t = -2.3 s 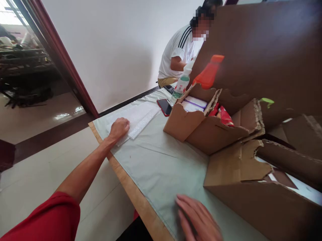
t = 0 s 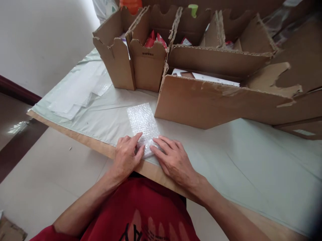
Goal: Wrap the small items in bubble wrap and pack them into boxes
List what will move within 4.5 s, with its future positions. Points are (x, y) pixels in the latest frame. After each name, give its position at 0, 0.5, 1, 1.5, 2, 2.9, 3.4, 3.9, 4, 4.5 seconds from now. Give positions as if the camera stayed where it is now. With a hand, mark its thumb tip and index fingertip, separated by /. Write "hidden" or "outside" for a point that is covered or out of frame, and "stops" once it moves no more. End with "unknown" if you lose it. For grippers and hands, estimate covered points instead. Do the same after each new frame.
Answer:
cardboard box holding a white carton: (221, 90) (221, 90) (221, 90) (221, 90) (221, 90) (201, 103) (217, 97) (247, 80) (247, 80) (210, 96)
bubble wrap sheet: (143, 127) (140, 133) (140, 138) (141, 134) (160, 156) outside outside hidden hidden hidden
left hand: (141, 145)/(142, 134) (138, 147)/(140, 141) (139, 153)/(141, 147) (131, 146)/(126, 134) (151, 151)/(144, 132) (275, 116)/(266, 94) (279, 100)/(246, 94) (216, 101)/(239, 85) (208, 89)/(238, 66) (174, 106)/(165, 85)
right hand: (160, 153)/(152, 150) (157, 145)/(152, 140) (154, 147)/(148, 146) (154, 142)/(149, 138) (168, 165)/(166, 145) outside outside unknown

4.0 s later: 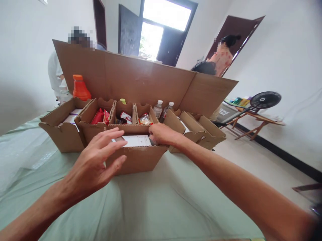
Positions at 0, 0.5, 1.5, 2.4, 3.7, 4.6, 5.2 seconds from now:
cardboard box holding a white carton: (138, 149) (134, 151) (120, 173) (185, 170) (175, 144) (150, 120) (150, 120)
cardboard box holding a bag of rice crackers: (146, 114) (146, 114) (146, 114) (146, 114) (146, 114) (145, 125) (180, 184)
left hand: (122, 156)/(130, 145) (115, 163)/(107, 146) (92, 202)/(83, 178) unknown
right hand: (154, 135)/(151, 136) (157, 157)/(157, 147) (155, 195)/(154, 181) (194, 192)/(194, 183) (175, 165)/(179, 166) (154, 136)/(152, 124) (233, 211)/(231, 199)

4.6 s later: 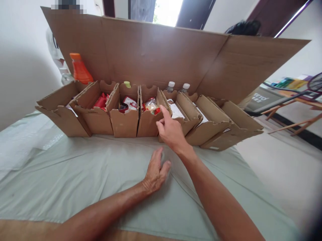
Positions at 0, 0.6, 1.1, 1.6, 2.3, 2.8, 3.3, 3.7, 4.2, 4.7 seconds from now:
cardboard box holding a bag of rice crackers: (150, 112) (187, 184) (185, 165) (178, 146) (169, 140) (165, 145) stops
bubble wrap sheet: (33, 137) (33, 137) (33, 137) (33, 137) (33, 137) (33, 137) (8, 159) (92, 189) (107, 179) (110, 169)
left hand: (168, 162)/(164, 148) (117, 193)/(113, 170) (145, 186)/(139, 158) (141, 178)/(137, 157) (143, 182)/(139, 156) (39, 152)/(37, 140) outside/(11, 149) (74, 186)/(83, 180) (85, 204)/(95, 189) (93, 191)/(97, 169)
right hand: (160, 124)/(159, 111) (262, 233)/(262, 217) (196, 189)/(195, 183) (187, 170)/(188, 168) unknown

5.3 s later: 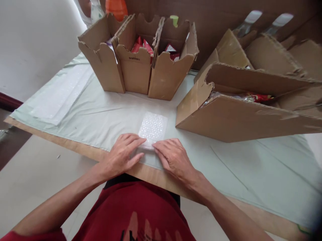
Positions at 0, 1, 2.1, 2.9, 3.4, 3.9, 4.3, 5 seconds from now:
cardboard box holding a bag of rice crackers: (244, 104) (244, 104) (274, 104) (240, 111) (168, 121) (194, 119) (180, 111) (193, 104)
bubble wrap sheet: (152, 133) (154, 140) hidden (240, 85) stops
left hand: (142, 150)/(146, 140) (146, 138)/(147, 129) (222, 117)/(242, 119) (204, 124)/(194, 96) (149, 136)/(137, 118) (170, 160)/(163, 131) (171, 160)/(162, 133) (190, 161)/(191, 135)
right hand: (156, 147)/(151, 147) (160, 153)/(157, 147) unknown

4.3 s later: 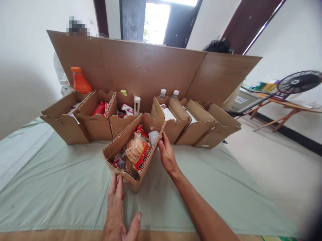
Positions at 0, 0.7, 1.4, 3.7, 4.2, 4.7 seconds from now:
cardboard box holding a bag of rice crackers: (135, 151) (144, 143) (148, 120) (148, 104) stops
cardboard box holding a dark red pouch: (122, 112) (122, 112) (122, 112) (154, 136) stops
long bubble wrap strip: (20, 154) (20, 154) (20, 154) (20, 154) (7, 152) (24, 168)
left hand: (134, 205)/(119, 177) (153, 200)/(144, 172) (157, 154)/(152, 137) (125, 158)/(128, 149) outside (61, 183)/(70, 179)
right hand: (160, 140)/(161, 129) (164, 142)/(157, 136) (158, 151)/(156, 145) unknown

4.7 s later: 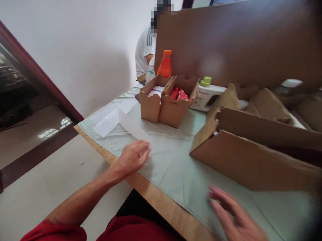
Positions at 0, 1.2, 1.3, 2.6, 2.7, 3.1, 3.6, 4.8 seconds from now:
long bubble wrap strip: (135, 129) (192, 169) (184, 169) (172, 177) (172, 180) (176, 175) (175, 164) (173, 171)
left hand: (146, 149)/(149, 149) (158, 204)/(165, 211) (160, 199)/(165, 202) (143, 216)/(163, 207) (145, 213)/(163, 207) (156, 183)/(161, 175) (159, 196)/(165, 182) (164, 184)/(169, 176)

